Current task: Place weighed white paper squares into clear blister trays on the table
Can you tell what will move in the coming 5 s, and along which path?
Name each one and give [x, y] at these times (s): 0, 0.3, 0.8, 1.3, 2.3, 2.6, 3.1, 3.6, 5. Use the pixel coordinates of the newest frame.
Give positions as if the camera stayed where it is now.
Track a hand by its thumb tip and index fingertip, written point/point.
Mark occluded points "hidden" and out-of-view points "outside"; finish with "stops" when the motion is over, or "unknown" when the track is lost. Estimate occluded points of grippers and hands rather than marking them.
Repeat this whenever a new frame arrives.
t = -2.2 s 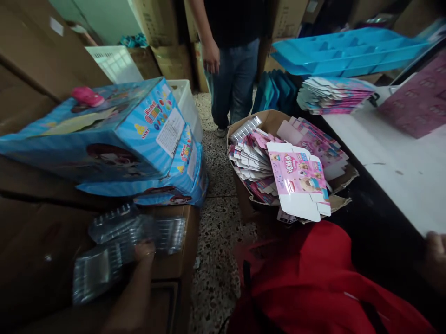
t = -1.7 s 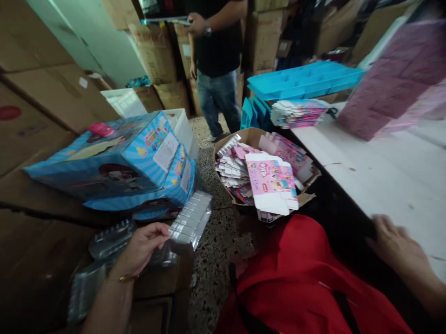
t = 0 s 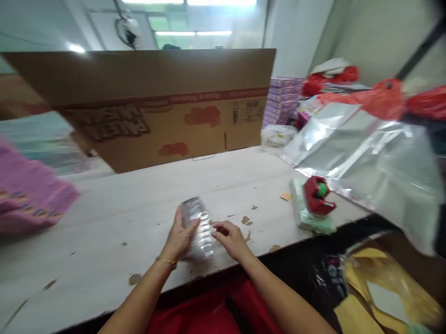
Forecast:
stack of clear blister trays: [198, 227] [200, 227] [198, 229] [192, 225] [197, 230] [197, 230] [192, 226] [192, 222] [157, 235]
red tape dispenser: [318, 196] [322, 194] [332, 189] stops
greenish pack of plastic bags: [307, 210] [309, 203] [322, 198] [320, 205] stops
clear blister tray: hidden hidden hidden hidden hidden hidden hidden [211, 219] [209, 229]
left hand: [197, 217]/[180, 206] [199, 216]/[183, 203] [198, 217]/[184, 205] [195, 218]/[182, 208] [199, 218]/[184, 206] [199, 219]/[184, 207] [196, 220]/[185, 209] [201, 217]/[185, 203] [203, 232]/[210, 226]
right hand: [222, 228]/[219, 224] [302, 221]/[297, 209] [304, 215]/[300, 206] [200, 226]/[199, 228] [313, 259]/[305, 257] [251, 238]/[247, 238] [203, 228]/[202, 231] [222, 221]/[224, 225] [212, 236]/[209, 238]

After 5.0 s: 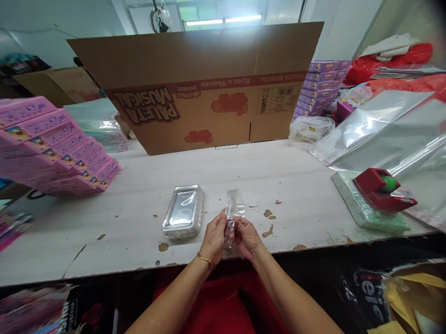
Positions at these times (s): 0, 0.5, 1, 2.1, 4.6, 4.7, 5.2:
stack of clear blister trays: [183, 212] [183, 212] [183, 212] [183, 211] hidden [131, 227] [114, 227]
clear blister tray: [234, 212] [233, 202] [268, 201] [272, 169] stops
clear blister tray: hidden hidden [224, 193] [249, 170] stops
clear blister tray: hidden hidden hidden hidden [210, 192] [210, 192] [215, 181]
clear blister tray: hidden hidden hidden hidden [179, 224] [178, 227] [189, 191]
left hand: [227, 214]/[232, 210] [237, 211]/[227, 194] [240, 205]/[232, 188] [196, 205]/[178, 187] unknown
right hand: [235, 220]/[231, 222] [229, 216]/[231, 218] [279, 207]/[279, 196] [211, 215]/[208, 210] [185, 214]/[186, 219] [190, 211]/[190, 216] [219, 195]/[214, 189]

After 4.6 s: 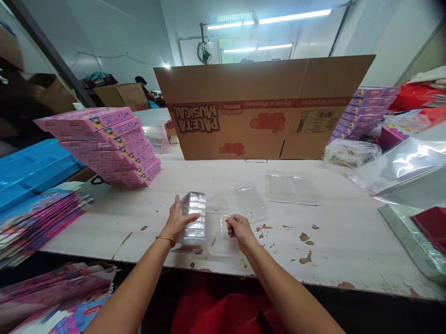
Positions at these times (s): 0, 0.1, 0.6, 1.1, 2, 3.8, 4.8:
stack of clear blister trays: hidden [185, 221] [173, 218] [173, 218] [255, 245] [282, 236] hidden
clear blister tray: [251, 201] [251, 201] [251, 191] [260, 184] stops
clear blister tray: [220, 227] [218, 230] [226, 198] [239, 183] stops
right hand: [226, 218]/[226, 224] [230, 217]/[229, 222] [254, 206]/[249, 199] [261, 207]/[256, 200] [264, 241]/[259, 240] [338, 230]/[335, 225] [318, 229]/[315, 222]

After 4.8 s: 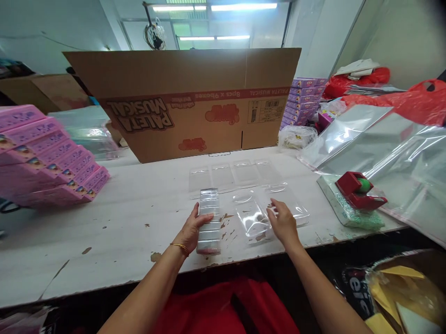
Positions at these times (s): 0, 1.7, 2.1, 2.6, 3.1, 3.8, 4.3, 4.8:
stack of clear blister trays: hidden [207, 225] [192, 236] [179, 240] [162, 242] [135, 244] [96, 231] [85, 214]
clear blister tray: [252, 216] [267, 213] stops
clear blister tray: hidden hidden hidden hidden hidden [167, 235] [161, 201] [161, 195]
right hand: [262, 211]/[262, 205] [251, 225]/[245, 215] [208, 226]/[204, 229] [193, 234]/[192, 234] [214, 216]/[215, 216] [156, 239]/[159, 241] [156, 202]/[161, 206] [158, 204]/[157, 195]

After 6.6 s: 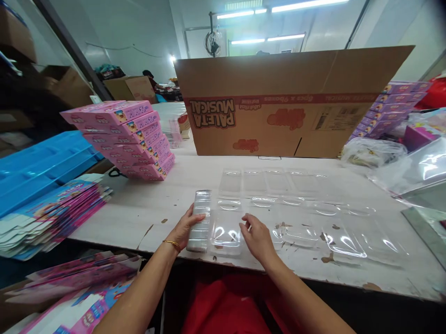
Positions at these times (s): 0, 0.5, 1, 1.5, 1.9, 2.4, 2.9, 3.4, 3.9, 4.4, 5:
stack of clear blister trays: [200, 220] [198, 220] [190, 214] [155, 209] [137, 215] stops
clear blister tray: [227, 225] [227, 221] [227, 221] [227, 221] [227, 221] [227, 221] [227, 221] [227, 221] [227, 221] [227, 221] [234, 219]
clear blister tray: hidden hidden hidden [189, 188] [198, 192] [203, 192] [209, 179] [217, 176] stops
clear blister tray: hidden hidden hidden hidden hidden [158, 190] [167, 195] [186, 192] [183, 190] [205, 207] [206, 221]
left hand: [203, 216]/[205, 205] [199, 213]/[204, 223] [191, 210]/[195, 208] [159, 205]/[150, 196] [187, 199]/[183, 190] [169, 200]/[158, 188] [176, 206]/[166, 192] [185, 204]/[181, 189] [192, 207]/[186, 188] [200, 215]/[203, 201] [198, 219]/[199, 208]
right hand: [240, 224]/[240, 221] [206, 219]/[204, 223] [193, 215]/[193, 219] [191, 188]/[195, 192] [181, 202]/[182, 207] [208, 185]/[209, 188] [205, 193]/[203, 183] [218, 188]/[218, 182] [187, 199]/[186, 201] [205, 210]/[205, 219] [237, 252]/[232, 238]

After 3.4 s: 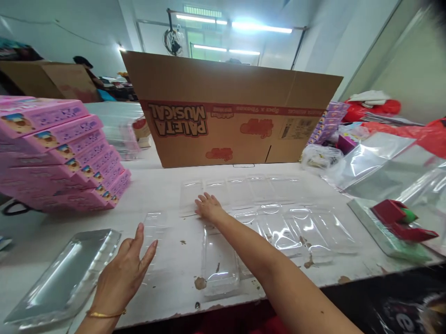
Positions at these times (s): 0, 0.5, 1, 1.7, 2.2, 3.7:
stack of clear blister trays: [68, 276] [68, 276] [68, 276] [68, 276] hidden [130, 259]
clear blister tray: [153, 237] [150, 242] [184, 256] [185, 266] [181, 256] [181, 256]
left hand: [152, 247]/[143, 225] [163, 252]/[152, 225] [175, 258]/[178, 236] [171, 261]/[172, 244] unknown
right hand: [195, 211]/[194, 204] [155, 244]/[153, 246] [183, 251]/[182, 263] [229, 298]/[221, 280] [234, 282]/[227, 273] [119, 264]/[120, 261]

